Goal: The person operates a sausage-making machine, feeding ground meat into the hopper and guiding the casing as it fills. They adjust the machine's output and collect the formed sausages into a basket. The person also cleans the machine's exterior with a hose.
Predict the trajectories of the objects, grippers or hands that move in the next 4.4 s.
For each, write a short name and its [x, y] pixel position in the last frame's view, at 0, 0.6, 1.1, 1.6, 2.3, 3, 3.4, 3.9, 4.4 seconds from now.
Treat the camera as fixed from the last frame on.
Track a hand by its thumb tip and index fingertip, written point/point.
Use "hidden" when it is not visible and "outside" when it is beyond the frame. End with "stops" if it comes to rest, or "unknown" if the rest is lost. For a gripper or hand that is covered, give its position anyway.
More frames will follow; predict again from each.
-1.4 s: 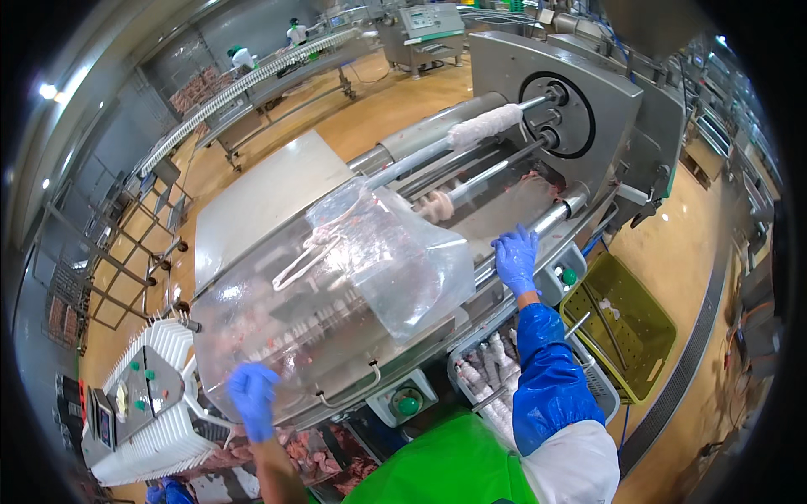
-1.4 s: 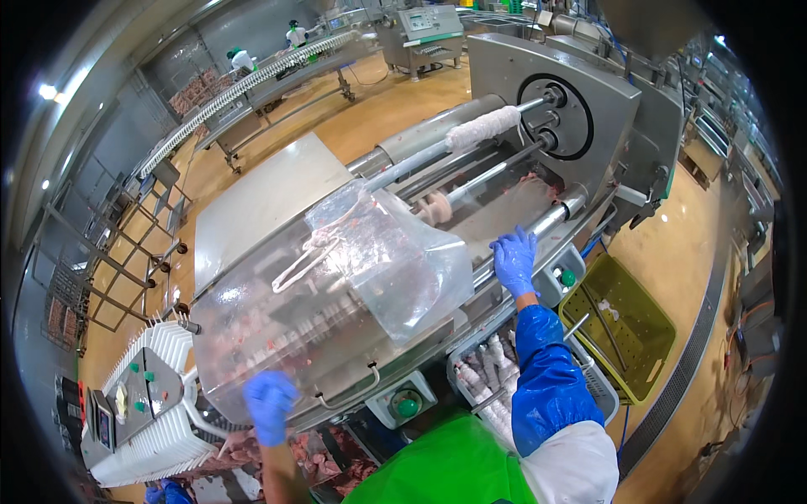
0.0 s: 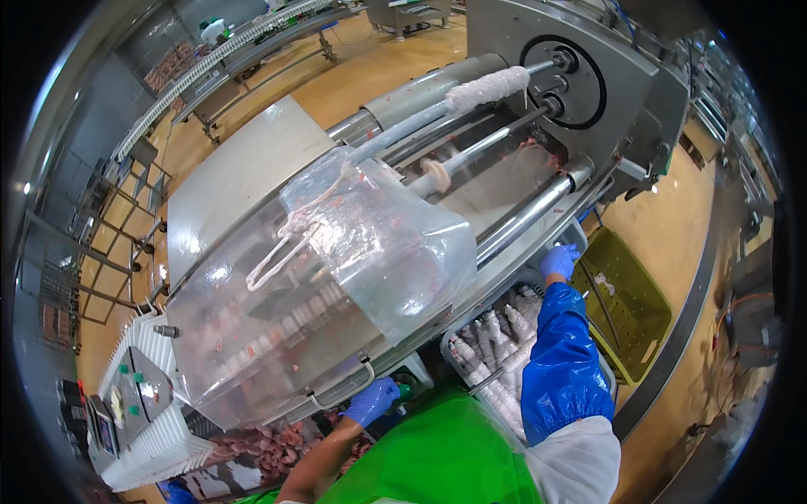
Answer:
left hand: [399, 393]/[396, 391] [399, 393]/[396, 393] [400, 393]/[397, 393] [400, 394]/[397, 396] [412, 362]/[411, 352] [407, 392]/[406, 387] [404, 392]/[402, 392] [404, 389]/[402, 388] [399, 395]/[396, 394]
right hand: [556, 255]/[577, 246] [561, 250]/[578, 244] [562, 256]/[580, 244] [552, 260]/[571, 248] [550, 239]/[554, 237] [563, 259]/[576, 254] [554, 263]/[569, 254] [553, 260]/[573, 248] [549, 265]/[568, 248]

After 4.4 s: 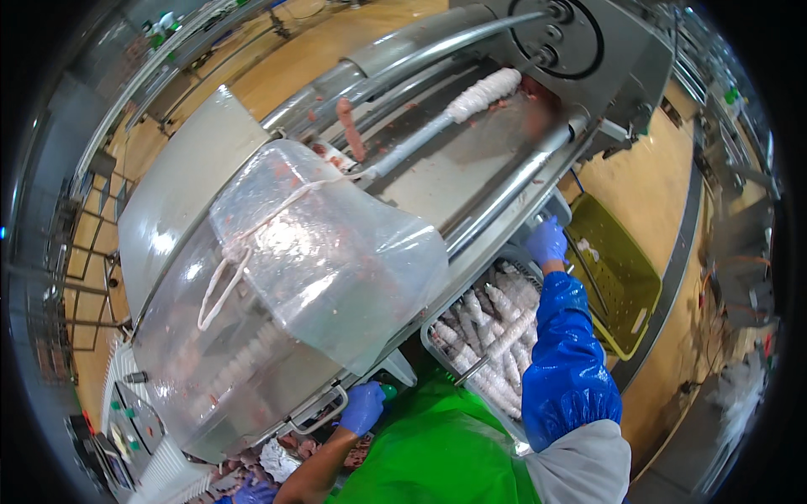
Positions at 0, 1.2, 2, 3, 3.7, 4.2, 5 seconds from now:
left hand: [383, 393]/[380, 392] [379, 391]/[374, 390] [383, 386]/[373, 387] [381, 389]/[377, 388] [386, 387]/[383, 384] [405, 393]/[398, 385] [388, 401]/[387, 385]
right hand: [532, 240]/[552, 221] [531, 237]/[540, 222] [533, 235]/[535, 225] [533, 237]/[538, 225] [526, 237]/[539, 221] [553, 204]/[560, 202] [551, 209]/[561, 204]

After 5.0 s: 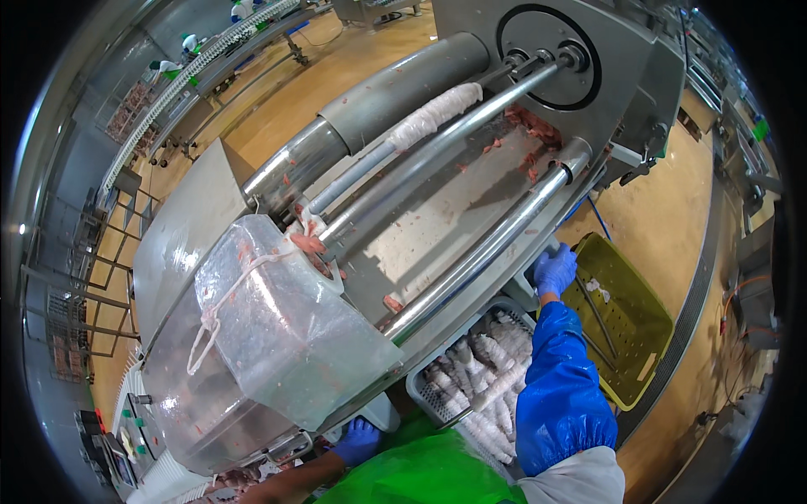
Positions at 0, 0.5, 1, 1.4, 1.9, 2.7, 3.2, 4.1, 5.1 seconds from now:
left hand: [375, 440]/[375, 426] [375, 441]/[374, 430] [379, 439]/[379, 430] [376, 441]/[378, 428] [376, 441]/[379, 428] [378, 440]/[379, 427] [381, 441]/[381, 426] [272, 184]/[259, 168] [187, 399]/[188, 398]
right hand: [549, 254]/[560, 248] [548, 254]/[560, 249] [549, 253]/[563, 249] [551, 253]/[565, 247] [551, 254]/[564, 248] [552, 253]/[566, 245] [551, 252]/[563, 246] [363, 314]/[357, 294] [379, 245]/[388, 251]

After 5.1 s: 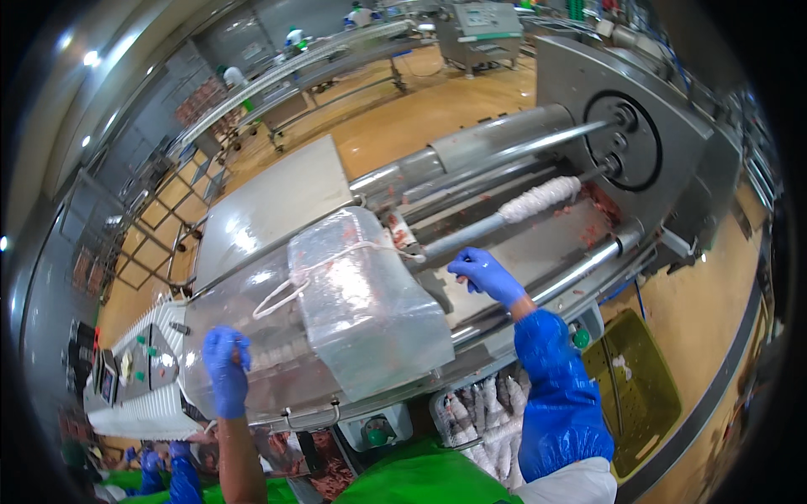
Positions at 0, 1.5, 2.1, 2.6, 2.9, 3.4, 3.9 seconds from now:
left hand: [238, 337]/[239, 336] outside outside outside unknown
right hand: [456, 267]/[460, 275] [296, 467]/[300, 469] outside outside unknown

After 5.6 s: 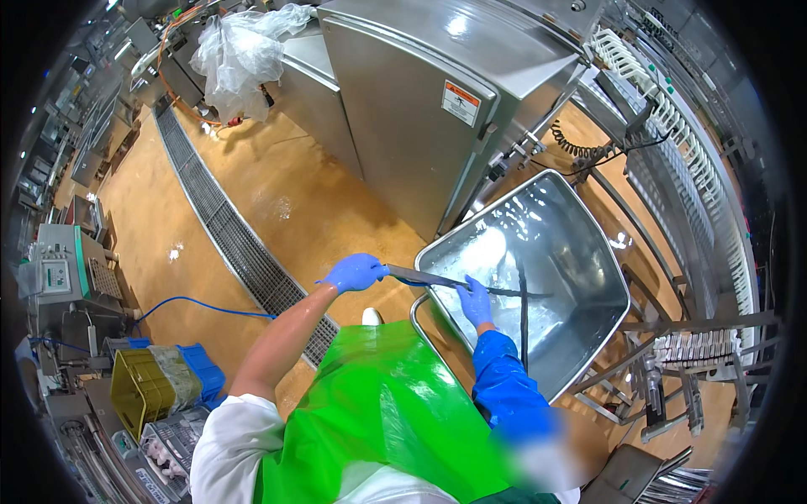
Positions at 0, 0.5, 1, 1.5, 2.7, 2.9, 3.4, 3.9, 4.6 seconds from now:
blue water hose: [233, 311] [233, 311] [237, 327] [455, 324] [279, 363] [287, 381] [263, 386] [221, 418] [209, 449]
long flat metal bar: [448, 282] [469, 289] [471, 286] [479, 280] hidden hidden hidden hidden hidden
left hand: [387, 268]/[378, 273] [407, 283]/[395, 295] [432, 286]/[415, 281] [434, 275]/[412, 274] [248, 327]/[252, 325] [311, 339]/[319, 346] [255, 401]/[268, 397] [207, 457]/[213, 449] [171, 469]/[175, 465]
right hand: [458, 289]/[465, 280] [465, 320]/[466, 317] [443, 289]/[440, 280] [462, 301]/[466, 303] [399, 249]/[410, 239] [307, 248]/[315, 253] [182, 341]/[186, 342] [130, 437]/[126, 434] [112, 465]/[114, 465]

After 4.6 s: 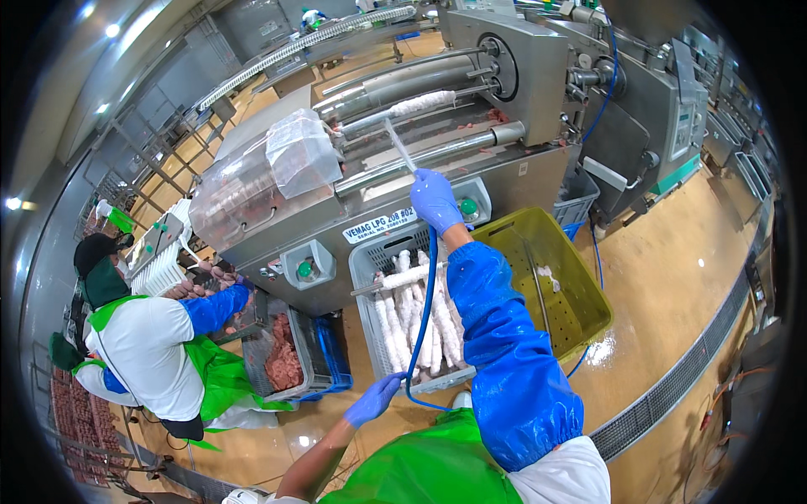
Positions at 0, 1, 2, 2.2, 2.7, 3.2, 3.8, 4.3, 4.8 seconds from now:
blue water hose: [415, 359] [418, 313] [438, 325] [424, 316] [416, 325] [429, 336] [412, 358] [403, 384] [394, 493]
left hand: [399, 384]/[406, 376] [394, 371]/[402, 369] [394, 374]/[403, 373] [393, 371]/[401, 371] [391, 381]/[398, 379] [394, 380]/[401, 379] [399, 391]/[405, 391] [399, 404]/[403, 404] [405, 459]/[404, 468]
right hand: [416, 181]/[415, 181] [375, 125]/[383, 118] [418, 99]/[419, 101] [378, 109]/[381, 115] [374, 135]/[379, 131] [419, 163]/[426, 161] [402, 210]/[408, 201] [451, 271]/[457, 267] [466, 440]/[467, 430]

